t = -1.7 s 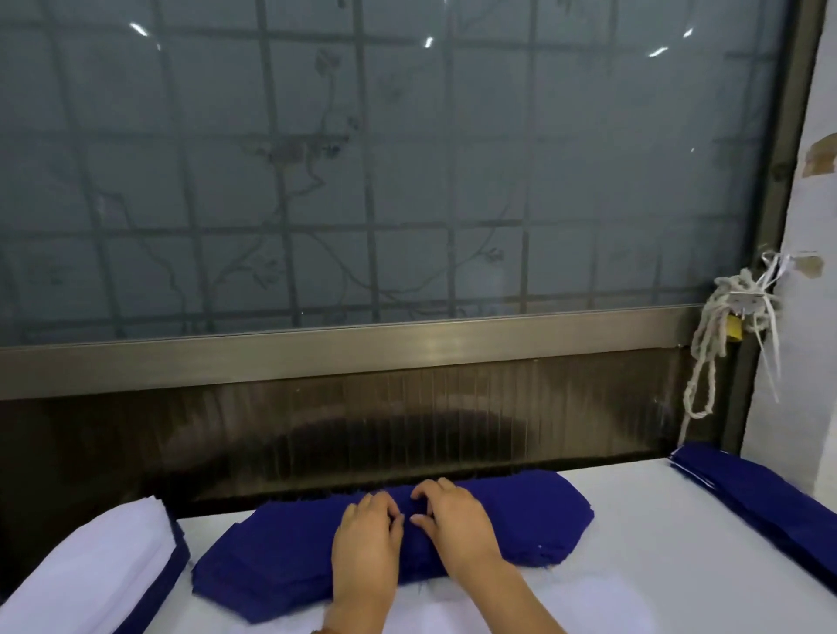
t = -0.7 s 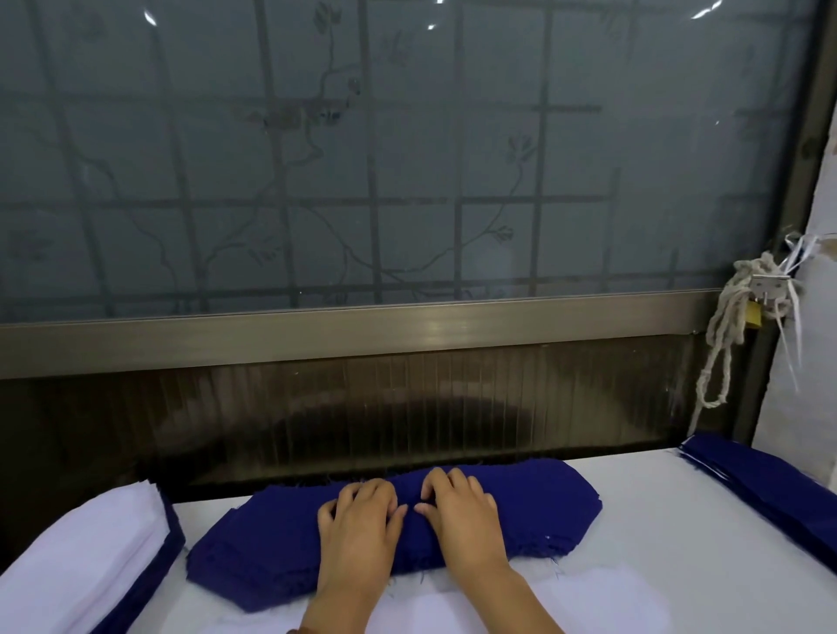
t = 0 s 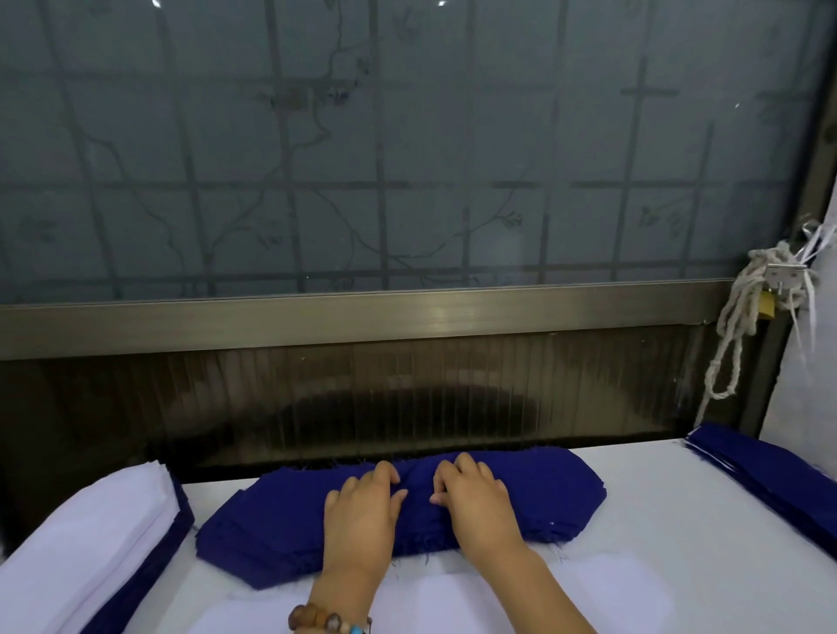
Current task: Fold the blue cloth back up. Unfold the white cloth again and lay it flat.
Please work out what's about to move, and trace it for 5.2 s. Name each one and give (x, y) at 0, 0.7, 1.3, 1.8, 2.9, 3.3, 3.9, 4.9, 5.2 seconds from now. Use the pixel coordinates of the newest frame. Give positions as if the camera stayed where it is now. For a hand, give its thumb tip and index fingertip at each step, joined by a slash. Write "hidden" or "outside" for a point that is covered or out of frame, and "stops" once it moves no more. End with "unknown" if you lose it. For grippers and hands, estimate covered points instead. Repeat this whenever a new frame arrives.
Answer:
blue cloth piece: (408, 507) (413, 505) (410, 497) (418, 498) outside outside outside stops
white cloth piece: (432, 601) (432, 601) (432, 601) (432, 601) (432, 601) (432, 601) (438, 613) stops
left hand: (406, 479)/(400, 471) (410, 480)/(416, 466) (330, 491)/(319, 464) (256, 486)/(270, 485) outside outside (432, 584)/(438, 556) (431, 576)/(424, 546) (420, 582)/(431, 567)
right hand: (430, 482)/(434, 480) (439, 488)/(419, 464) (492, 471)/(499, 452) (567, 456)/(560, 450) outside outside (460, 587)/(449, 570) (452, 567)/(456, 565) (438, 585)/(436, 549)

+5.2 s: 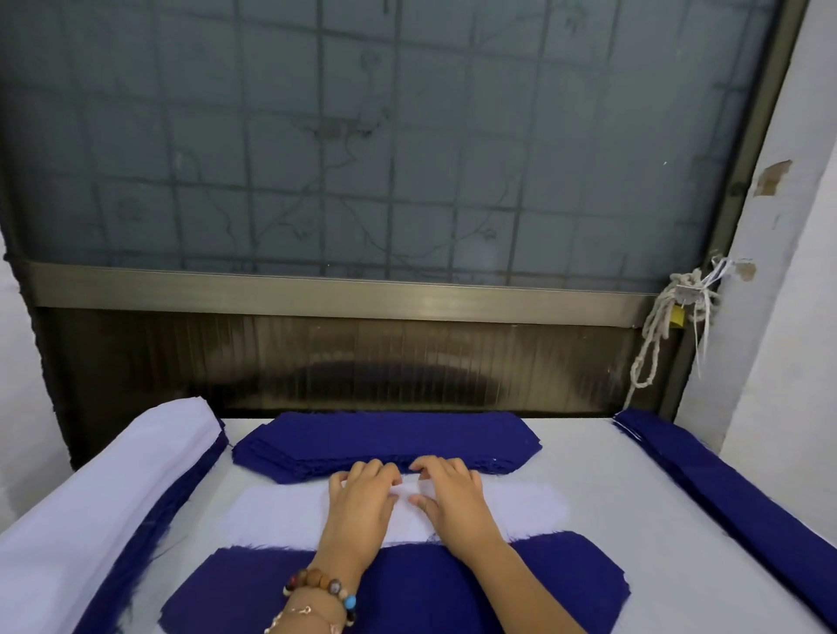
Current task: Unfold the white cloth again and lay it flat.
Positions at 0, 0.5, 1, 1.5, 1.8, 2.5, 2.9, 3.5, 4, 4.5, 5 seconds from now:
white cloth piece: (405, 512) (414, 512) (409, 509) (417, 520) (411, 587) (404, 583) stops
left hand: (396, 485)/(404, 477) (380, 489)/(385, 473) (258, 488)/(263, 470) (232, 499)/(224, 479) (230, 558)/(229, 529) (343, 501)/(351, 476) (394, 489)/(394, 470) (401, 488)/(392, 493) (400, 494)/(397, 486) (396, 480)/(399, 467) (403, 490)/(401, 479)
right hand: (408, 489)/(409, 467) (487, 501)/(493, 486) (544, 480)/(557, 465) (588, 502)/(604, 482) (587, 563)/(596, 540) (475, 499)/(475, 487) (414, 492)/(421, 474) (413, 492)/(423, 492) (416, 491)/(425, 488) (414, 480)/(422, 473) (409, 485)/(405, 464)

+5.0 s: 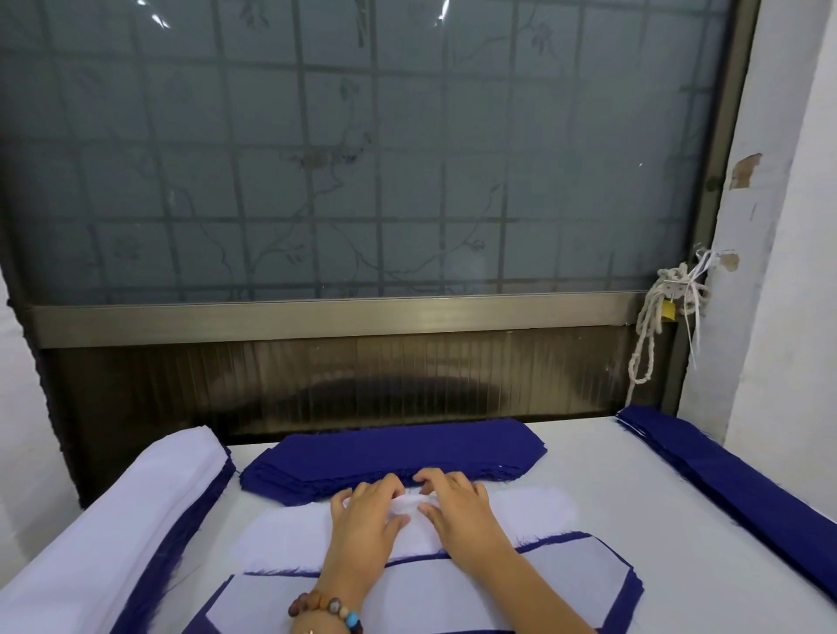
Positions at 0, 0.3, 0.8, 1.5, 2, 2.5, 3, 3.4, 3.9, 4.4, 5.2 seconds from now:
left hand: (411, 504)/(408, 493) (407, 510)/(400, 500) (409, 497)/(409, 484) (366, 508)/(364, 502) (376, 505)/(377, 488) (361, 504)/(360, 499) (304, 531)/(324, 521) (315, 531)/(326, 521) (320, 532)/(327, 521) (314, 526)/(325, 515) (333, 512)/(342, 503)
right hand: (417, 498)/(412, 478) (422, 500)/(421, 483) (414, 502)/(414, 483) (497, 510)/(489, 493) (496, 496)/(494, 475) (505, 515)/(515, 513) (544, 530)/(570, 543) (550, 530)/(581, 535) (559, 545)/(600, 566) (567, 504)/(582, 480) (471, 515)/(460, 483)

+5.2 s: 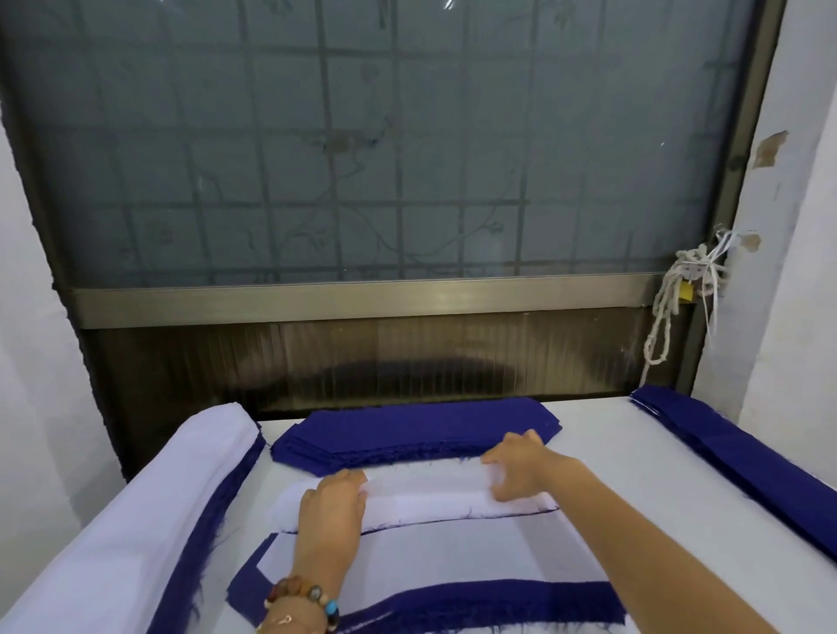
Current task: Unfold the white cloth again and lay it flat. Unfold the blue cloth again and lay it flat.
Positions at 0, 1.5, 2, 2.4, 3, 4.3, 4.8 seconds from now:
white cloth piece: (425, 494) (446, 547) (448, 546) (436, 552) stops
left hand: (360, 481)/(368, 473) (288, 547)/(269, 529) (275, 551)/(274, 523) (284, 518)/(285, 496) (388, 432)/(395, 415) (403, 411)/(402, 408) (403, 407)/(402, 390)
right hand: (490, 486)/(479, 456) (608, 522)/(615, 513) (610, 516)/(618, 501) (597, 492)/(594, 480) (463, 426)/(450, 412) (434, 414)/(441, 414) (440, 409)/(443, 405)

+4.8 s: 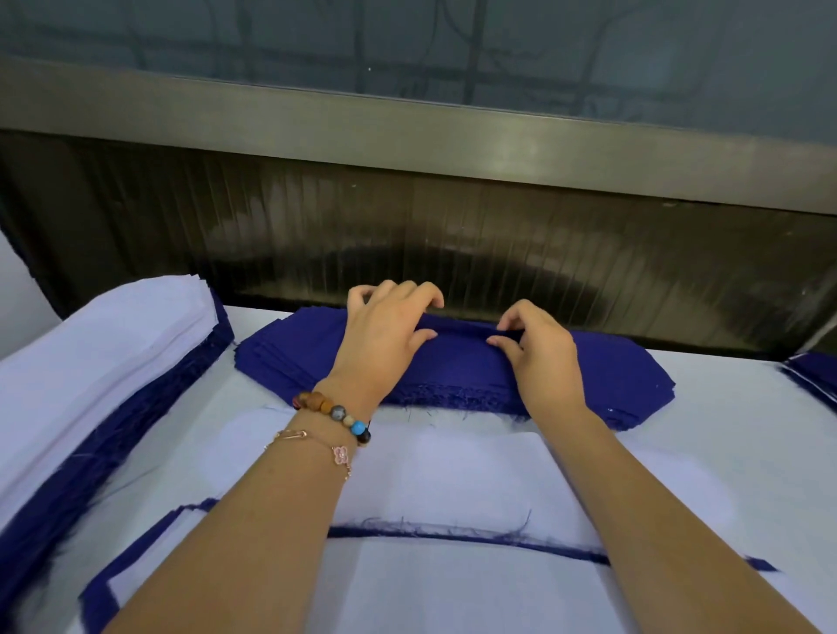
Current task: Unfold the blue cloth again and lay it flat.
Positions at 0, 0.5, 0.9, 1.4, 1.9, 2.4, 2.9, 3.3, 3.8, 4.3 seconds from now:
blue cloth piece: (455, 361) (455, 360) (457, 357) (454, 352) (462, 357) (478, 351) (481, 551) (480, 631) (479, 630) (493, 630)
left hand: (436, 323)/(440, 297) (436, 319)/(428, 318) (436, 321)/(436, 303) (388, 316)/(369, 310) (330, 321)/(303, 320) (255, 288)/(239, 288) (180, 466)/(166, 454) (158, 540)/(133, 500) (141, 546)/(152, 522) (227, 573)/(266, 499)
right hand: (492, 334)/(498, 330) (496, 333)/(498, 339) (503, 329)/(500, 319) (508, 335)/(523, 326) (632, 362)/(652, 356) (709, 338)/(708, 349) (792, 549)/(824, 596) (809, 624)/(831, 603) outside/(810, 624) outside/(727, 586)

